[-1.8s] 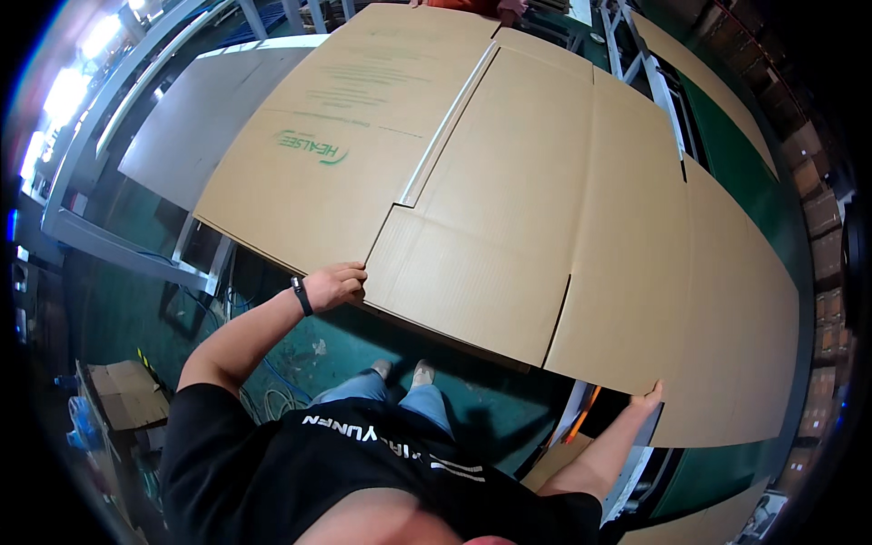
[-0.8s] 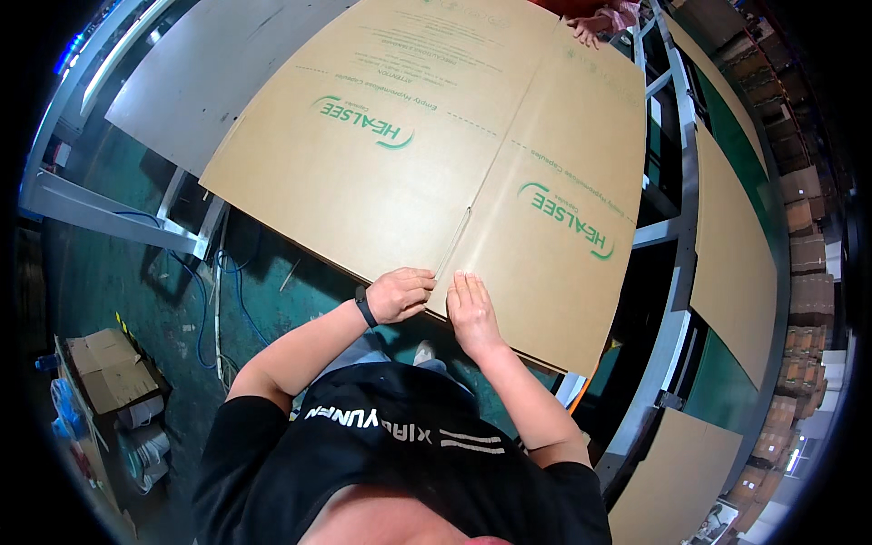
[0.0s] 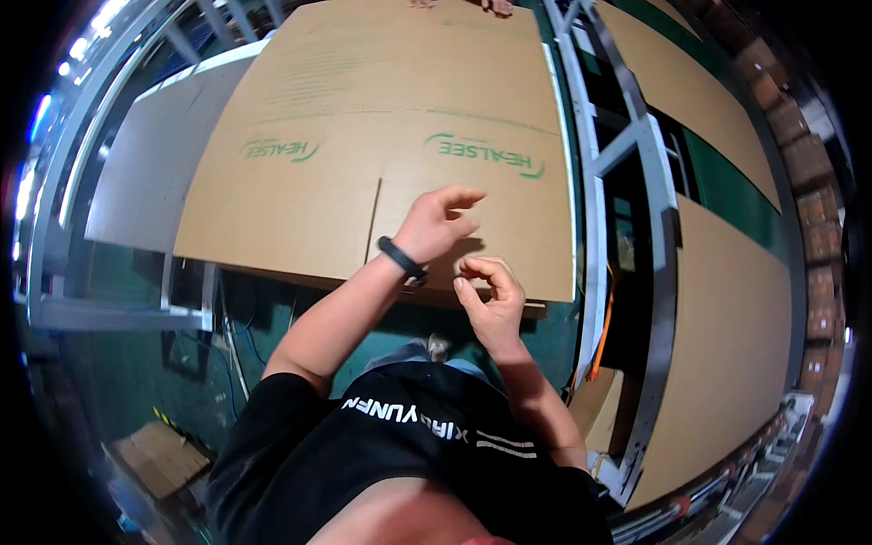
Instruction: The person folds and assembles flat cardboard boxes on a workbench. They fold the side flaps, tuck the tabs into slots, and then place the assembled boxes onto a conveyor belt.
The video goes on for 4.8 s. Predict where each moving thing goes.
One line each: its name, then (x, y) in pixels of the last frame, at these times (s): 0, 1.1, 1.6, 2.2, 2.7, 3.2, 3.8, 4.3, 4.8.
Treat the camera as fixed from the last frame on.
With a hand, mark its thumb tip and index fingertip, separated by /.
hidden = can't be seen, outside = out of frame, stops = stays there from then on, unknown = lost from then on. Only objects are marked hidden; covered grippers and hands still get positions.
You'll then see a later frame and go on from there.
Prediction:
left hand: (473, 225)/(478, 195) (597, 229)/(597, 208) (637, 262)/(642, 227) (610, 267)/(622, 239) (603, 247)/(617, 216) (590, 214)/(600, 188) (606, 233)/(621, 209) (618, 298)/(645, 284) (585, 238)/(590, 209)
right hand: (456, 283)/(464, 264) (563, 358)/(565, 362) (576, 361)/(584, 353) (539, 354)/(547, 348) (525, 351)/(536, 345) (528, 331)/(542, 323) (534, 341)/(547, 341) (538, 383)/(556, 377) (516, 373)/(533, 359)

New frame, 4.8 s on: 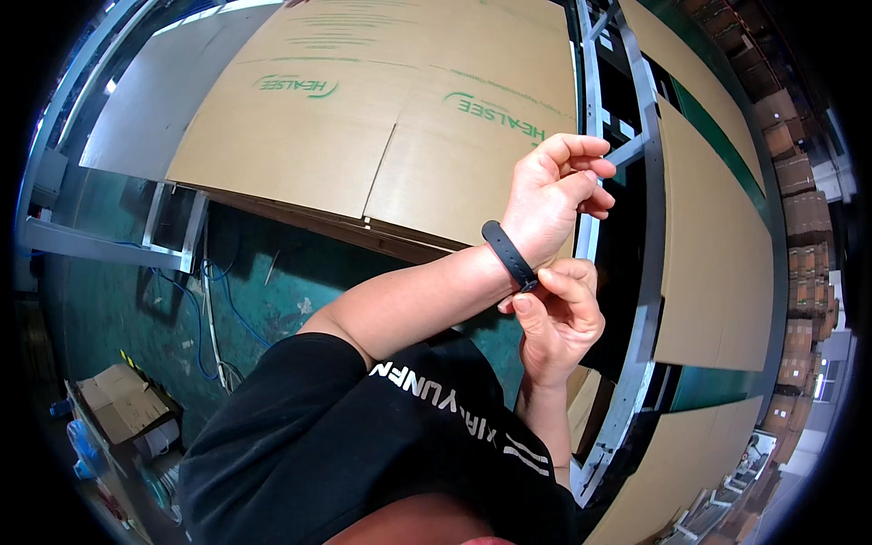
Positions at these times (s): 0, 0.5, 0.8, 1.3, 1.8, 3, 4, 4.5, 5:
flat HEALSEE cardboard box: (688, 463) (688, 463) (688, 463) (688, 463) (688, 463) (765, 208) (804, 189) (399, 119) (410, 114)
left hand: (592, 171)/(598, 146) (621, 179)/(628, 152) (638, 185)/(650, 158) (626, 210)/(639, 194) (606, 222)/(615, 213) (661, 287)/(656, 288) (677, 101)/(669, 105) (169, 224)/(171, 208) (364, 271)/(375, 246)
right hand: (513, 298)/(532, 282) (537, 296)/(548, 289) (552, 294)/(563, 291) (550, 285)/(562, 286) (639, 368)/(648, 365) (802, 344)/(804, 332) (757, 300)/(752, 290) (420, 291)/(423, 275) (343, 296)/(340, 284)

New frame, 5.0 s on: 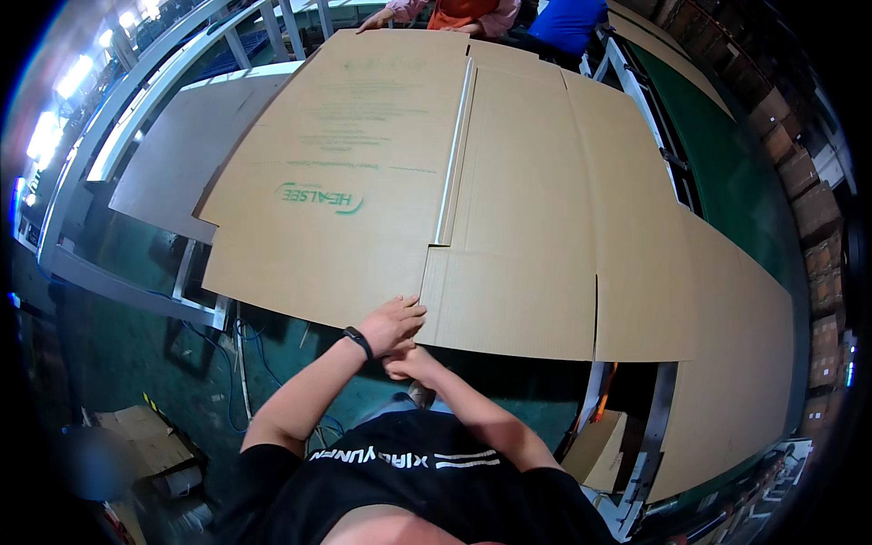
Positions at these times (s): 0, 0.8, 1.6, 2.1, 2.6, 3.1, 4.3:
flat HEALSEE cardboard box: (450, 204) (498, 169) (370, 165) (397, 158) (399, 175) (378, 158) (455, 146)
left hand: (413, 344)/(423, 322) (386, 293)/(397, 279) (397, 292)/(399, 278) (394, 290)/(387, 266) (400, 288)/(393, 263) (400, 295)/(409, 262) (386, 298)/(396, 267)
right hand: (389, 365)/(385, 353) (714, 297)/(730, 289) (423, 288)/(413, 266) (398, 287)/(398, 272) (403, 289)/(402, 276) (407, 293)/(407, 279) (560, 299)/(567, 297)

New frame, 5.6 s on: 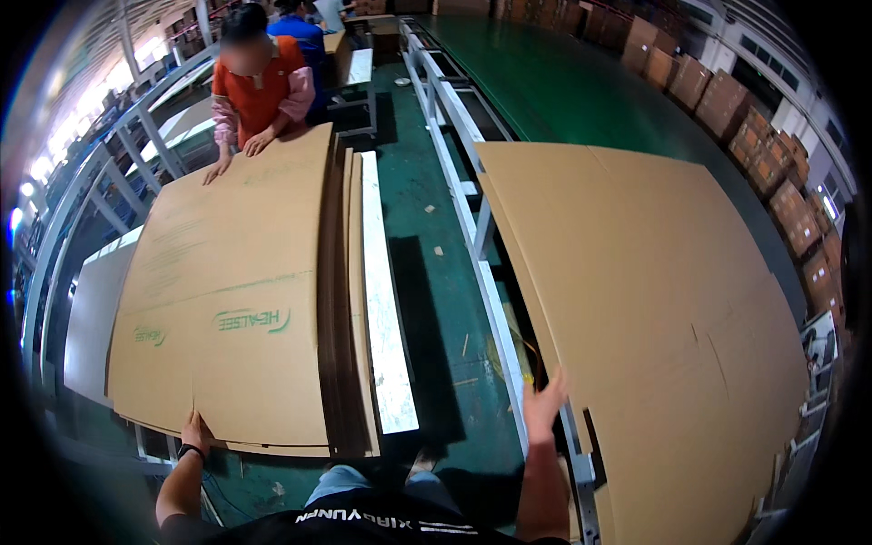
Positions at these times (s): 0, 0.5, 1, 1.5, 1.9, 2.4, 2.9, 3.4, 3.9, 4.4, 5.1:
flat HEALSEE cardboard box: (232, 293) (222, 303) (233, 312) (218, 308) (218, 308) (218, 308) (218, 308) (218, 308) hidden hidden hidden
flat HEALSEE cardboard box: (654, 320) (654, 320) (654, 320) (620, 278) (609, 245) (611, 244) (539, 238) (290, 307) (210, 336) (209, 320) (212, 332)
left hand: (206, 426)/(202, 407) (220, 439)/(206, 411) (215, 429)/(202, 400) (302, 445)/(306, 419) (354, 442)/(362, 429) (509, 392)/(514, 382) (429, 319)/(429, 304) (133, 405)/(143, 376) (172, 436)/(167, 413) (227, 448)/(222, 431) (224, 446)/(218, 427)
right hand: (529, 387)/(559, 368) (470, 456)/(490, 437) (548, 503)/(576, 494) (615, 493)/(613, 494) (526, 392)/(522, 389) (749, 365)/(746, 333) (647, 349)/(639, 340) (430, 483)/(437, 445) (205, 484)/(198, 470) (248, 413)/(246, 388) (551, 367)/(575, 341)

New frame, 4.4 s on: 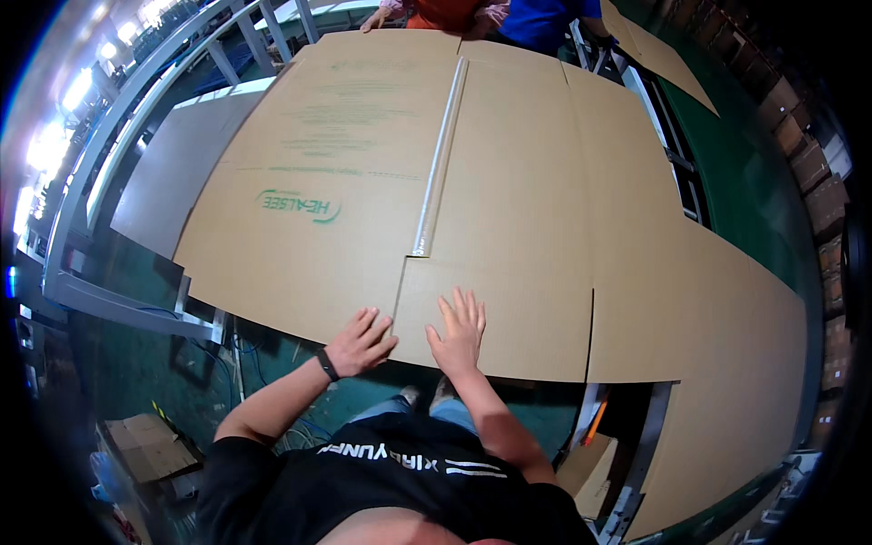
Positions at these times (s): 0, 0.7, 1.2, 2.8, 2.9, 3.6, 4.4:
flat HEALSEE cardboard box: (436, 211) (443, 227) (358, 227) (367, 224) (367, 221) (368, 215) (369, 202)
left hand: (382, 358)/(395, 340) (378, 354)/(384, 333) (384, 355)/(386, 336) (379, 355)/(391, 332) (378, 354)/(390, 332) (339, 351)/(363, 344) (341, 355)/(366, 332)
right hand: (444, 326)/(457, 300) (722, 362)/(734, 351) (425, 352)/(405, 325) (598, 244)/(599, 263) (597, 244)/(599, 263) (605, 251)/(608, 278) (601, 248)/(604, 272)

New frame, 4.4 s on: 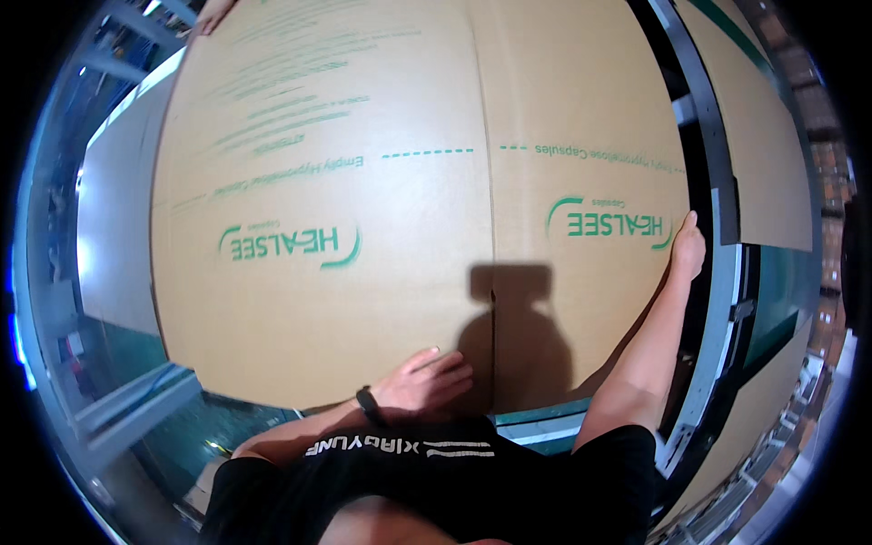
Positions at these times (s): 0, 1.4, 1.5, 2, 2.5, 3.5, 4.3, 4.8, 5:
flat HEALSEE cardboard box: (409, 198) (427, 205) (468, 213) (658, 294) (681, 250) (681, 250) hidden hidden hidden
flat HEALSEE cardboard box: (749, 422) (749, 422) (749, 422) (767, 303) (809, 323) (768, 215) (631, 286) (552, 267) (541, 269)
left hand: (445, 413)/(468, 381) (337, 370)/(336, 343) (328, 365)/(325, 338) (563, 355)/(583, 334) (681, 359)/(691, 350) (752, 273)/(746, 258) outside/(291, 507) (337, 447)/(325, 428) (510, 417)/(523, 403)
right hand: (692, 210)/(685, 227) (550, 229)/(568, 211) (576, 254)/(588, 228) (685, 387)/(706, 382) (750, 348)/(748, 348) (758, 282)/(752, 272) (650, 446)/(653, 422) (425, 439)/(421, 427) (514, 414)/(503, 399)

